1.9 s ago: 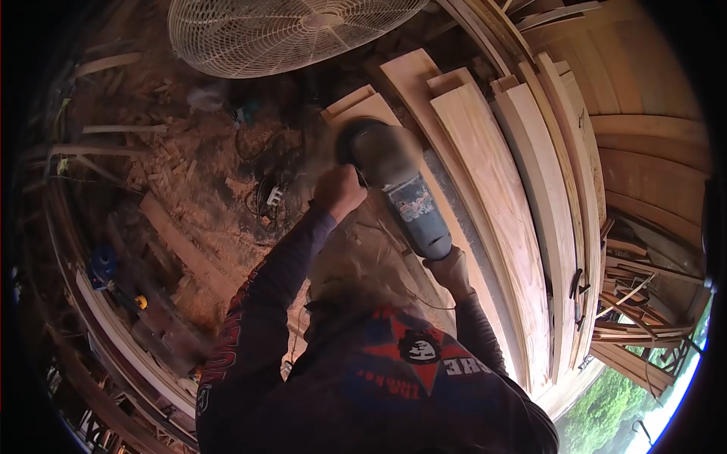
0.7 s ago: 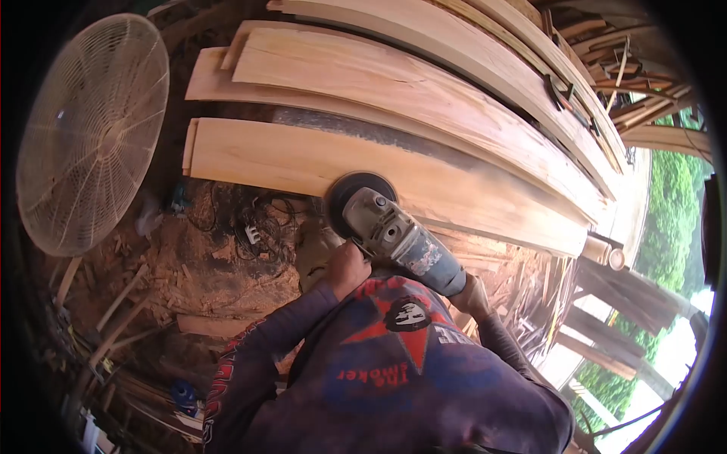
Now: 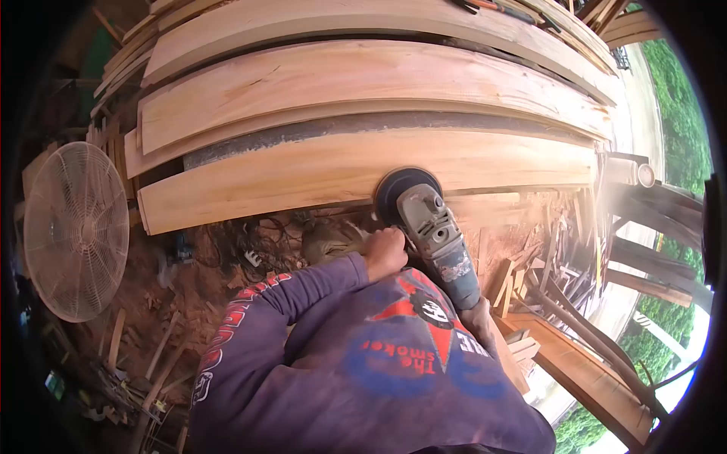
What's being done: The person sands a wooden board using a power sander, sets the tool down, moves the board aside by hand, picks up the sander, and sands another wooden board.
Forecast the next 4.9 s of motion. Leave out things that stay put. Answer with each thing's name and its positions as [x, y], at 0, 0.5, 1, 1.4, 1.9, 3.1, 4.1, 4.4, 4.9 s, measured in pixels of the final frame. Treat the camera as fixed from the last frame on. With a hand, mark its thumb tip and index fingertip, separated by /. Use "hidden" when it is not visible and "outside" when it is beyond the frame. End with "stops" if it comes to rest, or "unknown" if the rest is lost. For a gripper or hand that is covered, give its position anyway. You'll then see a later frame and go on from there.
grey power disc sander: [436, 235] [487, 221] [392, 228] [318, 226] [330, 233] [371, 199] [193, 219] [171, 233] [281, 217]
left hand: [398, 250]/[394, 243] [459, 204]/[458, 201] [354, 222]/[347, 213] [282, 240]/[277, 235] [294, 242]/[288, 240] [335, 222]/[331, 221] [185, 245]/[184, 246] [169, 249]/[163, 242] [252, 238]/[251, 236]
right hand: [455, 300]/[460, 293] [465, 291]/[469, 290] [397, 299]/[402, 295] [354, 295]/[363, 285] [368, 297]/[387, 280] [413, 265]/[423, 258] [238, 229]/[241, 210] [219, 235]/[224, 222] [341, 269]/[355, 246]

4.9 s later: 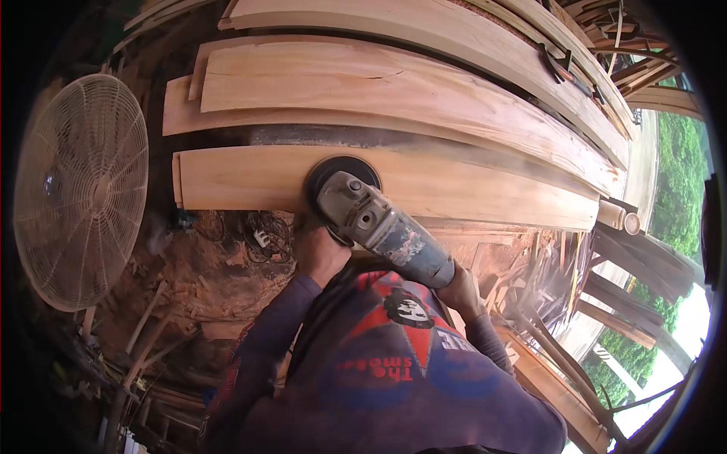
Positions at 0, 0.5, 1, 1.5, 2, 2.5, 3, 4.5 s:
grey power disc sander: [378, 225] [457, 231] [519, 233] [521, 240] [398, 212] [256, 195] [274, 200] [558, 255]
left hand: [346, 241]/[339, 238] [436, 242]/[429, 238] [509, 233]/[502, 228] [511, 231]/[509, 227] [367, 232]/[357, 230] [232, 215]/[223, 206] [250, 217]/[239, 210] [559, 237]/[555, 232]
right hand: [430, 281]/[440, 262] [487, 285]/[491, 276] [515, 285]/[517, 282] [493, 296]/[497, 295] [438, 274]/[447, 266] [328, 233]/[333, 215] [354, 241]/[359, 226] [530, 295]/[529, 295]

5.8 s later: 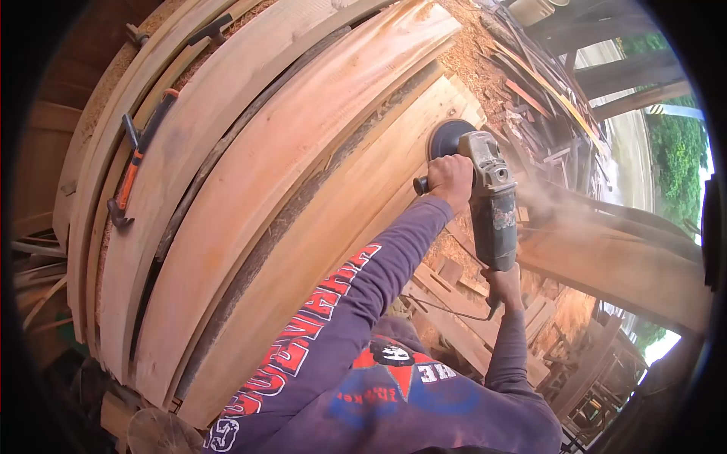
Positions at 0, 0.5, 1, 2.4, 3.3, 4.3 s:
grey power disc sander: [488, 193] [490, 165] [342, 317] [318, 432] [306, 431] [303, 419]
long pale wooden board: [329, 233] [329, 233] [329, 233] [226, 379] [199, 394] [233, 366]
left hand: [457, 173]/[457, 175] [452, 142]/[451, 144] [299, 318]/[296, 314] [343, 443]/[345, 444] [330, 439]/[333, 440] [332, 434]/[335, 439]
right hand: [485, 272]/[489, 272] [492, 245]/[496, 242] [378, 373]/[385, 366] [253, 374]/[224, 379] [213, 391]/[202, 379] [221, 378]/[216, 352]

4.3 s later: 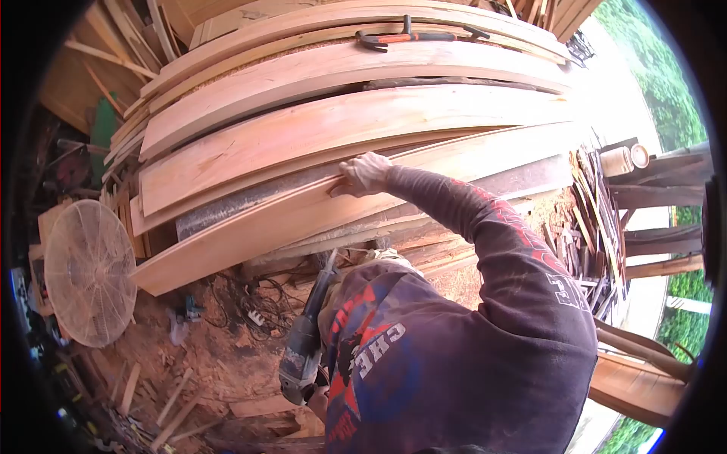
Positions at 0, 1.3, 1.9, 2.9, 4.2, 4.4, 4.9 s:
grey power disc sander: [303, 346] [298, 351] [296, 346] [294, 332] [305, 319] [300, 328] [293, 338]
long pale wooden board: [358, 195] [321, 222] [353, 212] [408, 201] [414, 192] [406, 193] [396, 201]
left hand: [322, 384]/[322, 391] [317, 382]/[317, 388] [314, 381]/[313, 388] [307, 351]/[306, 356] [317, 346]/[318, 351] [315, 351]/[316, 356] [308, 365]/[310, 369]
right hand: [333, 196]/[352, 174] [331, 198]/[349, 191] [361, 242]/[328, 201] [481, 190]/[480, 202] [401, 233]/[363, 191] [400, 231]/[362, 190] [392, 234]/[361, 196]

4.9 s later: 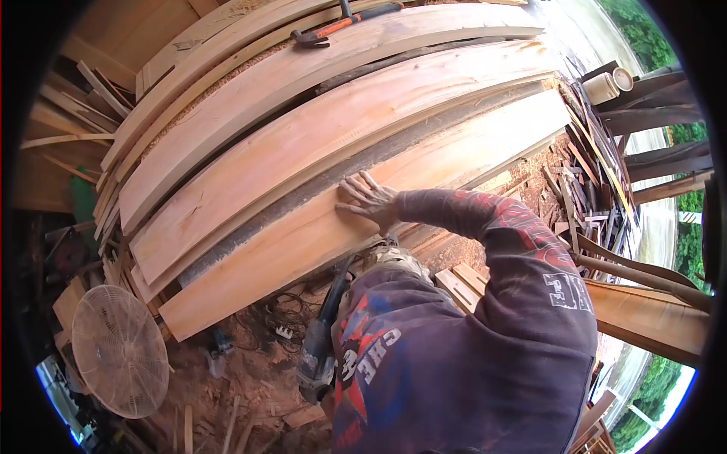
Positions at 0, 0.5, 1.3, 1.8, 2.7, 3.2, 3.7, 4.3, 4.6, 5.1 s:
grey power disc sander: [317, 354] [316, 339] [297, 277] [370, 240] [501, 169] [526, 156] [562, 141] [580, 123] [581, 120] [583, 142]
long pale wooden board: [375, 204] [401, 213] stops
left hand: [337, 375]/[339, 379] [316, 378]/[318, 383] [282, 304]/[279, 296] [348, 259]/[340, 263] [477, 168]/[469, 165] [500, 141]/[499, 142] [541, 124]/[539, 124] [564, 108]/[563, 109] [566, 106]/[566, 108] [570, 123]/[569, 126]
right hand: [381, 237]/[338, 210] [366, 310]/[364, 297] [365, 304]/[370, 286] [436, 276]/[439, 260] [522, 235]/[522, 231] [535, 227]/[537, 223] [571, 199]/[571, 198] [592, 173]/[594, 174] [592, 170]/[594, 172] [585, 198]/[586, 198]

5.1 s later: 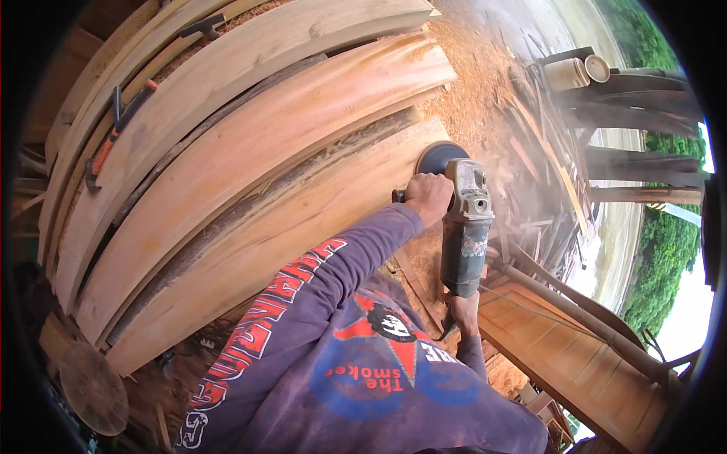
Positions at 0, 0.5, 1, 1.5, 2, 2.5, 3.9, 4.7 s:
grey power disc sander: [465, 218] [397, 258] [301, 293] [364, 259] [445, 217] [473, 212] [226, 332] [293, 317]
left hand: [437, 195]/[436, 197] [360, 239]/[361, 239] [260, 290]/[258, 283] [322, 247]/[324, 245] [409, 210]/[407, 206] [446, 199]/[446, 197] [198, 339]/[191, 330] [248, 315]/[248, 311]
right hand: [447, 296]/[450, 294] [386, 331]/[393, 329] [318, 359]/[327, 350] [367, 332]/[377, 323] [442, 296]/[446, 290] [467, 287]/[469, 286] [262, 381]/[268, 373] [308, 377]/[318, 371]

